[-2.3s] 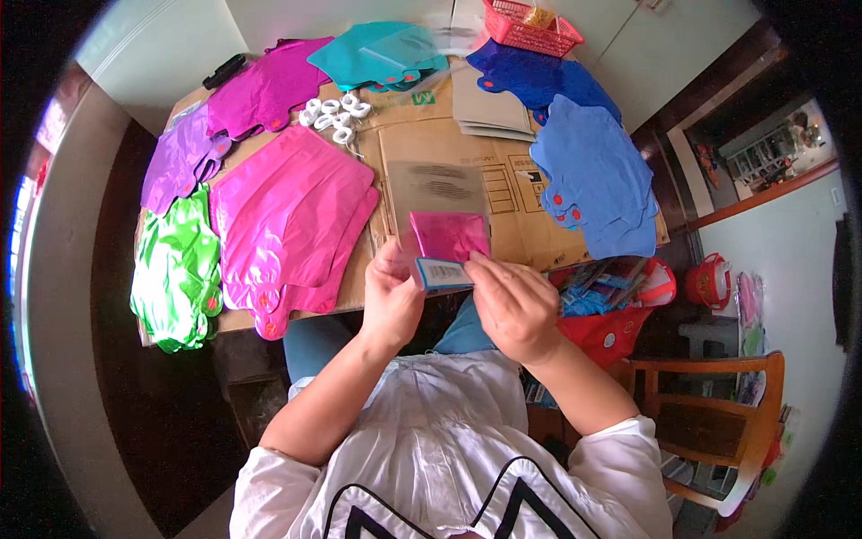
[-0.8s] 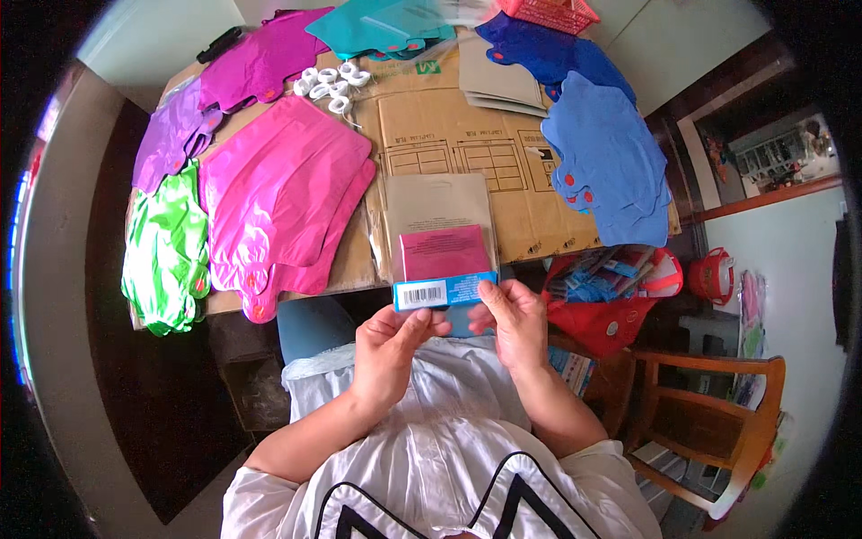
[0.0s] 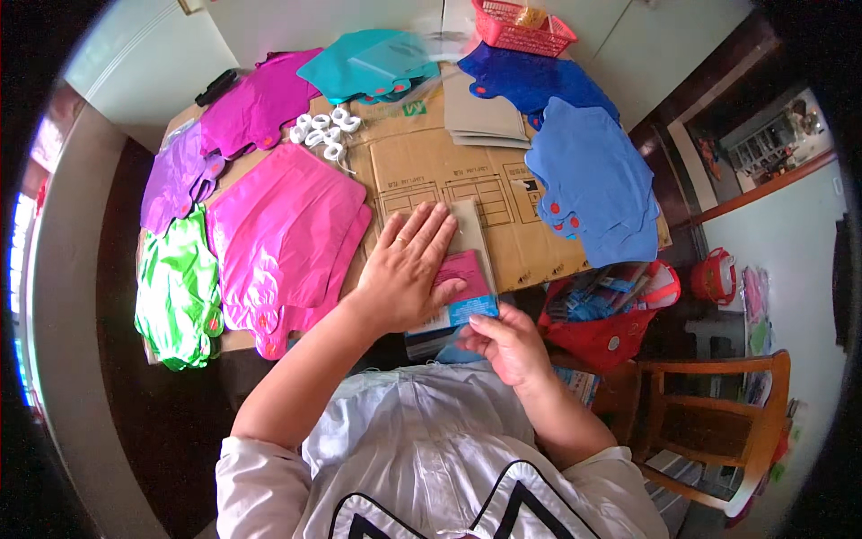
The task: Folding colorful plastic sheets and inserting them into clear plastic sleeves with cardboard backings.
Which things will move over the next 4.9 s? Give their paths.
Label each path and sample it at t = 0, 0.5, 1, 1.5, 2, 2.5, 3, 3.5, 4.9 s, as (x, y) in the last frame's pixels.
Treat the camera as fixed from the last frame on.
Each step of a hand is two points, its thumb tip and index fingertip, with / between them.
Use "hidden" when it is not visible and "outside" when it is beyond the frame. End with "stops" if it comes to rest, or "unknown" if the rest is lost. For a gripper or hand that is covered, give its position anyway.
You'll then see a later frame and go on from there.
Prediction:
clear sleeve package with cardboard backing and folded pink sheets: (458, 267) (453, 271) (441, 222) (439, 234) (432, 237) (436, 240) (431, 229) (437, 230) (438, 233)
thin clear plastic straw: hidden hidden hidden (429, 87) (521, 291) (496, 273) (481, 237) (485, 237) hidden
left hand: (458, 280)/(451, 214) (458, 283)/(458, 251) (464, 303)/(456, 250) (452, 297)/(448, 275) (438, 304)/(443, 289) (445, 296)/(450, 284) (443, 290)/(450, 273) (438, 299)/(471, 272) (435, 301)/(470, 273)
right hand: (477, 315)/(471, 311) (478, 319)/(474, 324) (474, 296)/(478, 304) (425, 121)/(429, 121) (579, 301)/(583, 295) (509, 326)/(515, 315) (488, 261)/(504, 244) (510, 294)/(513, 280) (497, 388)/(498, 385)

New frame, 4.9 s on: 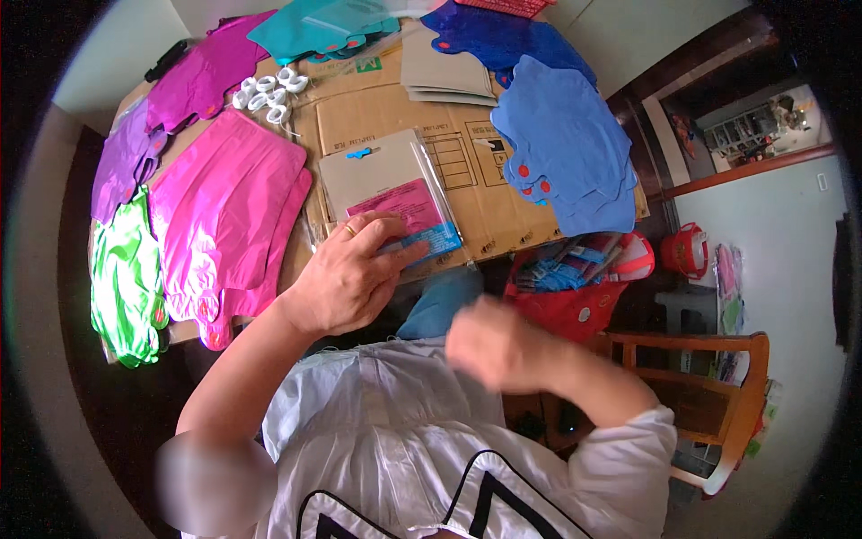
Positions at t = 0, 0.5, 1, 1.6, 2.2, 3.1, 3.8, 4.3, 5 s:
clear sleeve package with cardboard backing and folded pink sheets: (388, 199) (383, 205) (386, 205) (418, 256) (599, 252) hidden hidden hidden hidden
pink foil sheet: (226, 213) (226, 213) (226, 213) (226, 213) (226, 213) (226, 213) (226, 213) (221, 215) (209, 207)
left hand: (387, 277)/(425, 244) (389, 331)/(397, 260) (367, 271)/(365, 255) (382, 329)/(403, 308) (337, 319)/(344, 314) (235, 328)/(228, 298) (220, 344)/(207, 307) (214, 334)/(212, 313) (178, 315)/(176, 304)
right hand: (460, 371)/(461, 367) (499, 289)/(482, 240) (433, 250)/(473, 243) (458, 296)/(457, 310) (587, 257)/(596, 254) (557, 249)/(564, 255) (297, 293)/(281, 268) (266, 287)/(246, 265) (236, 277)/(240, 265)

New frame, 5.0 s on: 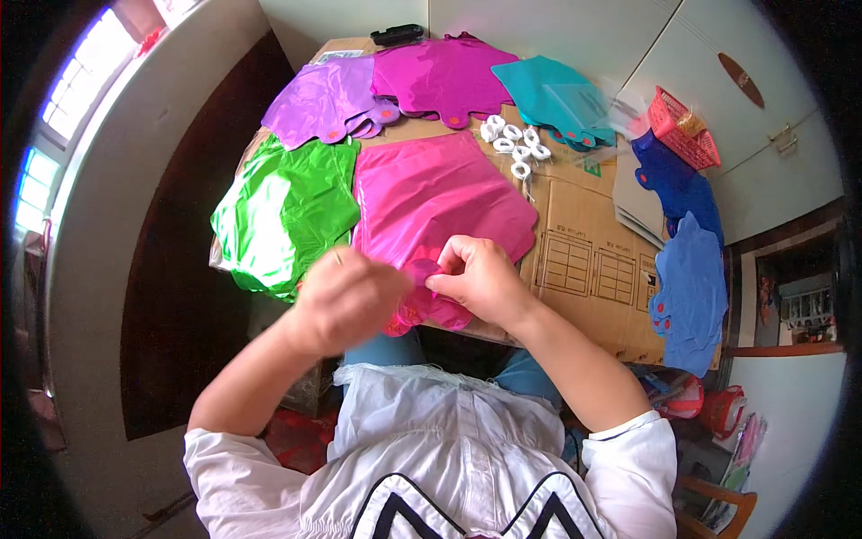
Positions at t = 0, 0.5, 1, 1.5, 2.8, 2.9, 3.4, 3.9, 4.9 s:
pink foil sheet: (438, 209) (446, 188) (604, 228) (580, 249) (565, 264) stops
green foil sheet: (285, 213) (285, 213) (285, 213) (285, 213) (281, 199) (280, 198) (304, 112) outside (318, 88)
lavender foil sheet: (323, 100) (323, 100) (323, 100) (323, 100) (323, 100) (323, 100) (323, 100) (323, 100) (346, 134)
left hand: (392, 288)/(404, 280) (411, 306)/(410, 279) (415, 302)/(400, 236) (303, 290)/(309, 258) (296, 241)/(292, 239) (296, 243)/(289, 231) (292, 262)/(281, 236) (322, 155)/(323, 140) (333, 103)/(327, 96)
right hand: (435, 280)/(439, 272) (495, 170)/(497, 163) (598, 309)/(585, 290) (578, 349)/(578, 308) (315, 249)/(317, 243) (306, 247)/(305, 243) (335, 70)/(345, 75) (347, 47)/(334, 44) (342, 114)/(345, 109)

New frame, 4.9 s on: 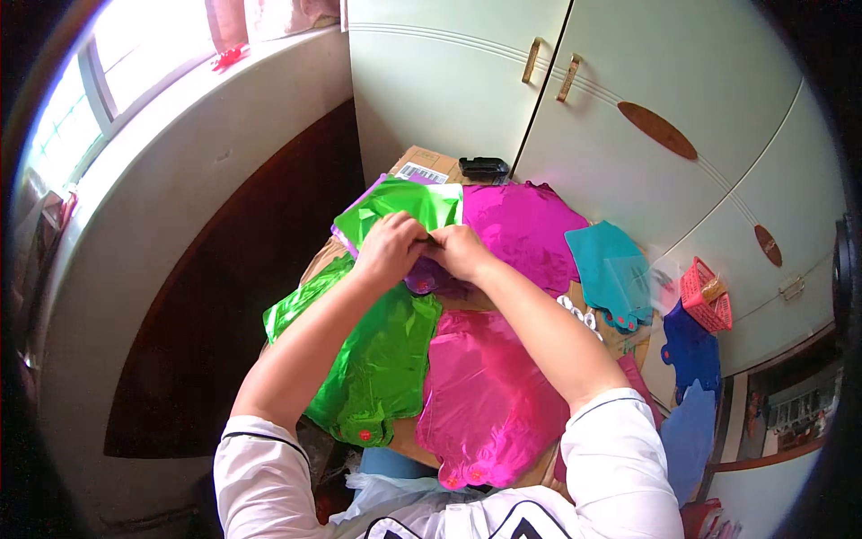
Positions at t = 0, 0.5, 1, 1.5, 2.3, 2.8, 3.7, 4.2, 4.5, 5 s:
green foil sheet: (400, 206) (574, 141) (546, 219) (543, 229) (644, 204) (641, 237) hidden hidden hidden (636, 248)
lavender foil sheet: (420, 269) (540, 75) (536, 179) (478, 218) (660, 98) (700, 138) (758, 221) (762, 236) (749, 241) hidden
magenta foil sheet: (523, 232) (523, 232) (523, 232) (512, 217) (634, 149) (621, 254) (731, 263) (736, 283) (728, 285) (601, 264)
clear plastic sleeves: (633, 283) (633, 283) (633, 283) (633, 283) (633, 283) (637, 283) (644, 282) (660, 290) (672, 290) (672, 290)
left hand: (423, 245)/(419, 235) (412, 270)/(407, 259) (508, 298)/(522, 289) (526, 282)/(521, 275) (512, 283)/(506, 263) (588, 319)/(605, 309) (624, 303)/(613, 260) (661, 274)/(638, 248) (661, 277)/(646, 251) (605, 319)/(613, 313)
right hand: (424, 252)/(426, 245) (605, 80)/(609, 91) (540, 259)/(539, 255) (542, 275)/(539, 273) (689, 151)/(690, 157) (649, 277)/(648, 273) (762, 287)/(752, 297) (763, 310)/(758, 312) (757, 305)/(746, 315) (649, 289)/(648, 278)

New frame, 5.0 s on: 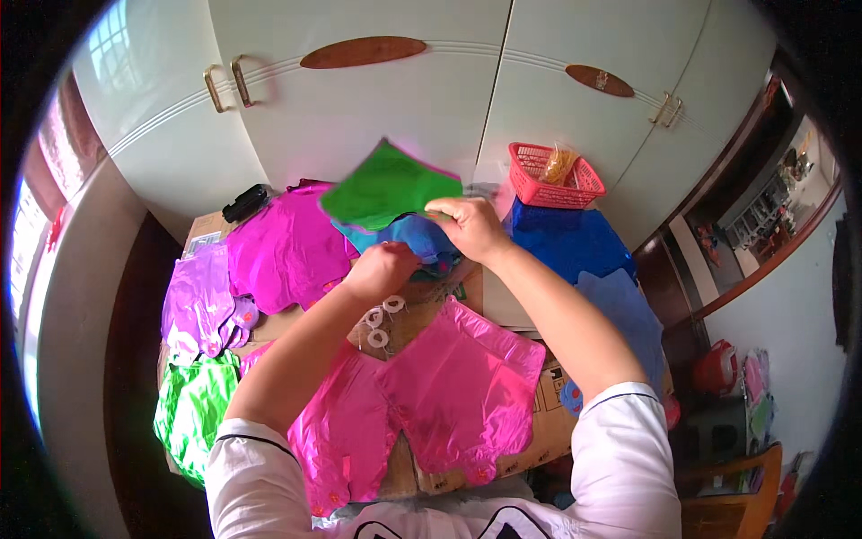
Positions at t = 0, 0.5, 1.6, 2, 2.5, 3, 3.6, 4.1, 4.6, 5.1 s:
green foil sheet: (388, 186) (398, 198) (644, 178) (571, 201) (565, 215) (563, 218) (564, 219) (579, 192) (702, 228) (724, 244)
magenta foil sheet: (364, 226) (385, 210) (678, 69) hidden hidden hidden hidden (555, 183) (731, 152) (778, 178)
teal foil sheet: (411, 243) (414, 253) (609, 118) hidden hidden hidden hidden (562, 209) hidden hidden
dark blue foil sheet: (572, 240) (572, 240) (572, 240) (572, 240) (572, 268) (568, 266) (583, 277) (576, 248) (669, 184) (721, 187)
left hand: (414, 274)/(421, 262) (412, 243)/(405, 235) (432, 255)/(432, 240) (501, 275)/(502, 270) (520, 268)/(520, 264) (506, 283)/(506, 277) (534, 264)/(529, 260) (532, 279)/(534, 264) (528, 284)/(533, 259) (537, 280)/(546, 238)
right hand: (436, 216)/(427, 206) (426, 243)/(425, 236) (669, 94)/(680, 107) (574, 241)/(576, 234) (554, 252)/(557, 246) (550, 256)/(555, 249) (547, 264)/(551, 252) (576, 237)/(581, 240) (706, 160)/(704, 168) (756, 178)/(755, 194)

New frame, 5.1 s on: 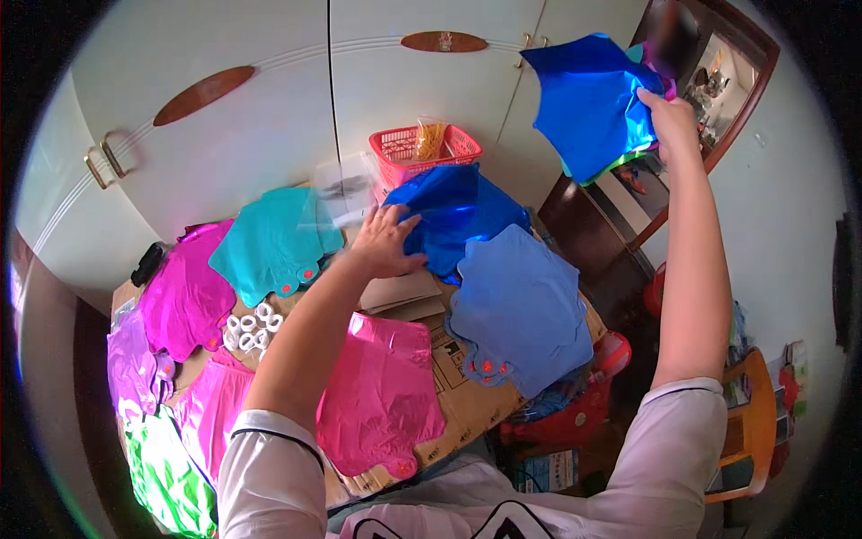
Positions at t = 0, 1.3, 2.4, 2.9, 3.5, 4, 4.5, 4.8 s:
green foil sheet: (617, 164) (601, 232) hidden (556, 304) (560, 308) (560, 308) (554, 302) (572, 274)
magenta foil sheet: (660, 74) (642, 158) (543, 184) hidden hidden hidden hidden hidden
dark blue foil sheet: (595, 105) (586, 185) (599, 276) (557, 364) (566, 370) (583, 344) (596, 323) (602, 312)
light blue foil sheet: (520, 307) (520, 307) (520, 307) (485, 304) (479, 301) (484, 301) (482, 304) (543, 313)
left hand: (420, 258)/(419, 214) (450, 249)/(467, 228) (484, 388)/(508, 376) (507, 359)/(513, 356) (514, 341)/(510, 333) (517, 342)/(507, 334) (518, 382)/(536, 370) (504, 359)/(512, 343)
right hand: (637, 85)/(642, 102) (621, 168)/(623, 181) (620, 264)/(624, 253) (548, 356)/(549, 337) (530, 370)/(543, 333) (523, 369)/(540, 343) (538, 350)/(540, 338) (576, 314)/(577, 316)

